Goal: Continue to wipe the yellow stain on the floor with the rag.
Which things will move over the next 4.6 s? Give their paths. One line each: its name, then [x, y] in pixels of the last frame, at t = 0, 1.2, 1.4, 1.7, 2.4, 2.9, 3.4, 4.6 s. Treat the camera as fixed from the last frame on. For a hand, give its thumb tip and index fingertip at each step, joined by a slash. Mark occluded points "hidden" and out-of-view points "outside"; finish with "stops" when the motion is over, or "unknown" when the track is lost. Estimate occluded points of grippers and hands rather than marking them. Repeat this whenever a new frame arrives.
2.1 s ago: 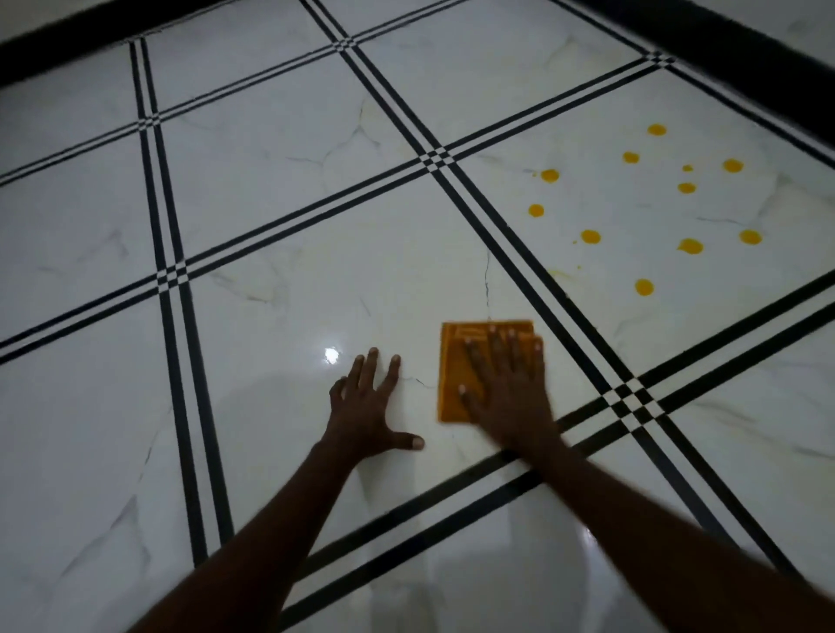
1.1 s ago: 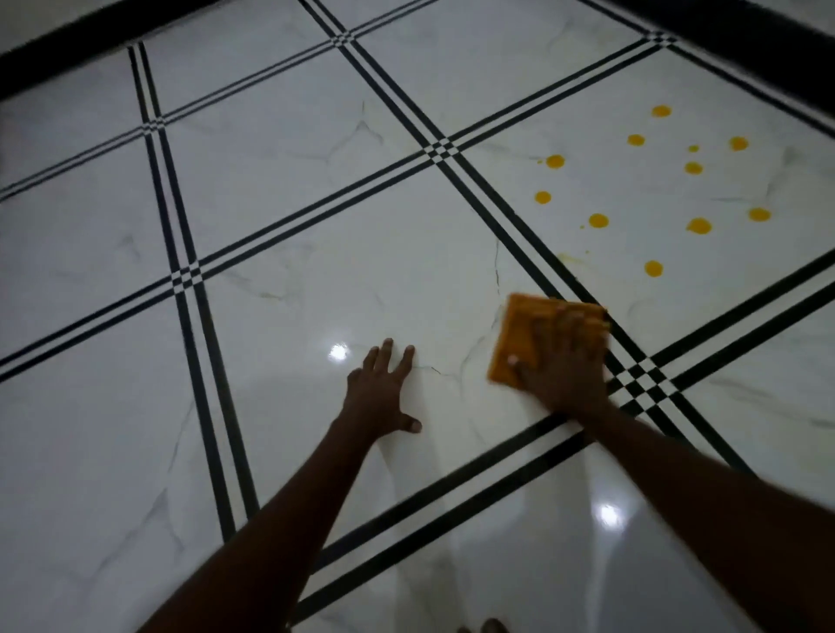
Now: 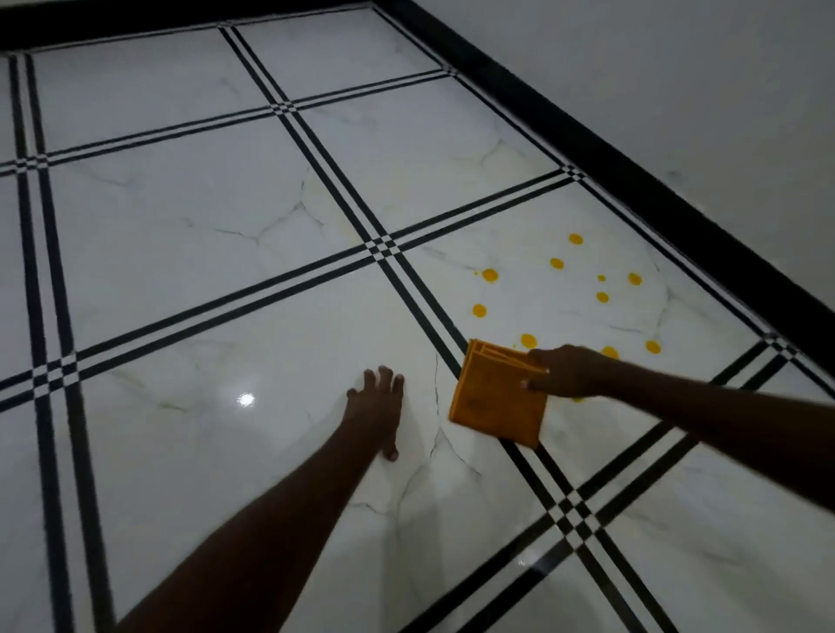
orange rag: [501, 393] [604, 354] [575, 393] [546, 400] [546, 332] [514, 312] [545, 295] [645, 326]
left hand: [393, 457]/[395, 372] [415, 406]/[431, 326] [415, 406]/[431, 326] [455, 389]/[450, 309] [433, 371]/[421, 291] [447, 357]/[425, 287] [481, 343]/[477, 268] [486, 343]/[481, 275]
right hand: [518, 375]/[535, 353] [575, 357]/[581, 354] [555, 380]/[562, 363] [521, 395]/[546, 361] [521, 327]/[546, 306] [490, 312]/[506, 281] [522, 289]/[536, 264] [620, 315]/[649, 307]

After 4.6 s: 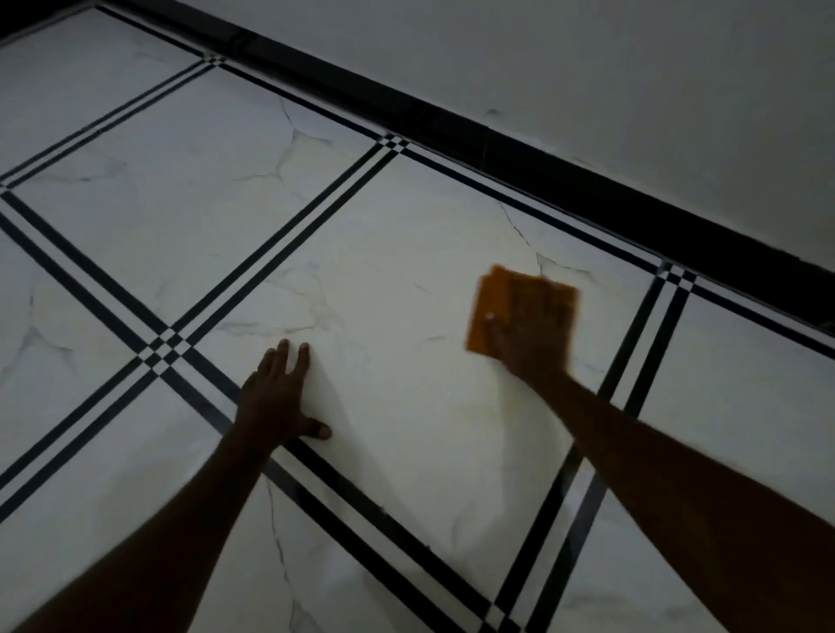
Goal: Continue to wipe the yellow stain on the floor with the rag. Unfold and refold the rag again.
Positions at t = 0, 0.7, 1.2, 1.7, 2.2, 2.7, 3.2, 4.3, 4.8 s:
orange rag: [523, 317] [475, 430] [433, 440] [371, 423] [355, 362] [352, 359] [155, 409] hidden hidden
left hand: [334, 431]/[300, 338] [374, 468]/[347, 359] [344, 503]/[321, 390] [278, 520]/[246, 412] [263, 529]/[204, 439] [224, 576]/[165, 494] [53, 438]/[102, 446] unknown
right hand: [488, 318]/[522, 289] [434, 436]/[464, 381] [395, 451]/[417, 390] [339, 441]/[347, 379] [313, 383]/[340, 337] [316, 383]/[308, 330] [109, 337]/[146, 337] unknown

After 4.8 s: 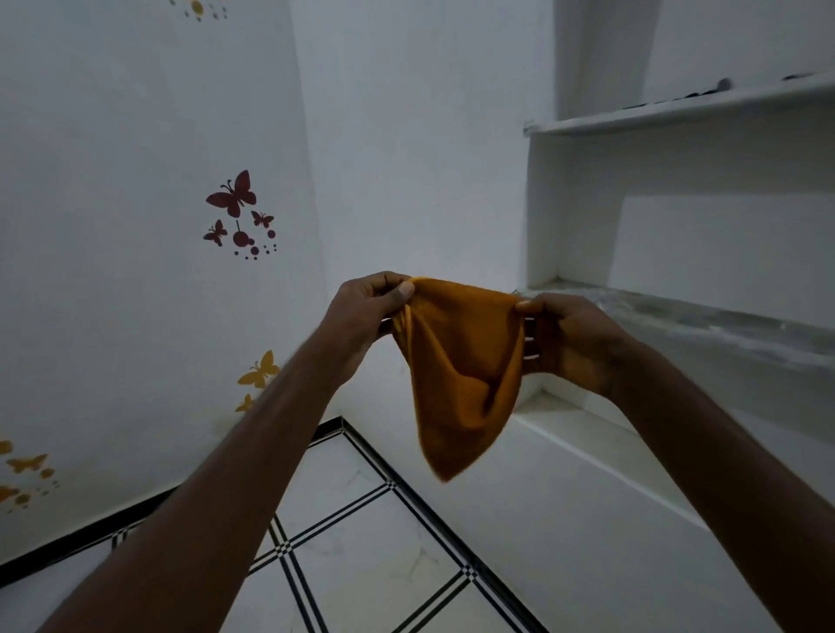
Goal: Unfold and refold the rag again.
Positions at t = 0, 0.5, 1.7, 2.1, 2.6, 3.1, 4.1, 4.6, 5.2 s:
orange rag: [462, 365] [476, 381] [448, 372] [452, 361] [452, 349] [461, 362] [467, 308] [471, 357] [498, 338]
left hand: [409, 285]/[418, 294] [438, 354]/[453, 357] [423, 328]/[429, 318] [354, 325]/[373, 315] [377, 306]/[375, 294] [381, 319]/[387, 316] [372, 245]/[374, 263] [481, 290]/[476, 303] [505, 289]/[507, 287]
right hand: [517, 305]/[505, 318] [489, 289]/[477, 297] [474, 319]/[472, 329] [528, 306]/[524, 304] [531, 297]/[534, 290] [536, 314]/[535, 309] [564, 248]/[562, 263] [489, 296]/[486, 307] [563, 280]/[537, 306]

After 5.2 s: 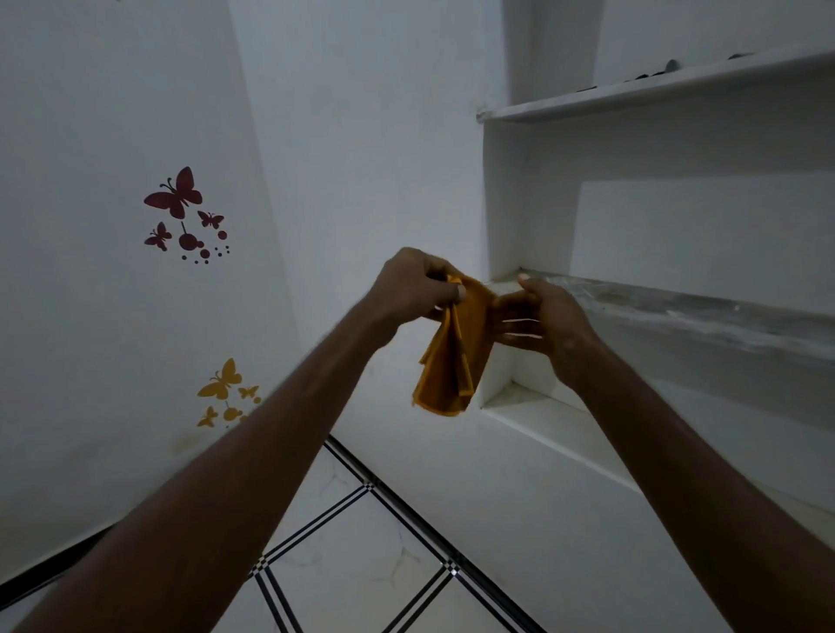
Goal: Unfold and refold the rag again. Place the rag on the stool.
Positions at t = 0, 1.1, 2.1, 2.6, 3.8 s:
orange rag: [455, 345] [721, 632] hidden hidden hidden
left hand: [459, 291]/[462, 289] [632, 501]/[644, 532] unknown
right hand: [521, 278]/[496, 307] [758, 598]/[754, 582] unknown

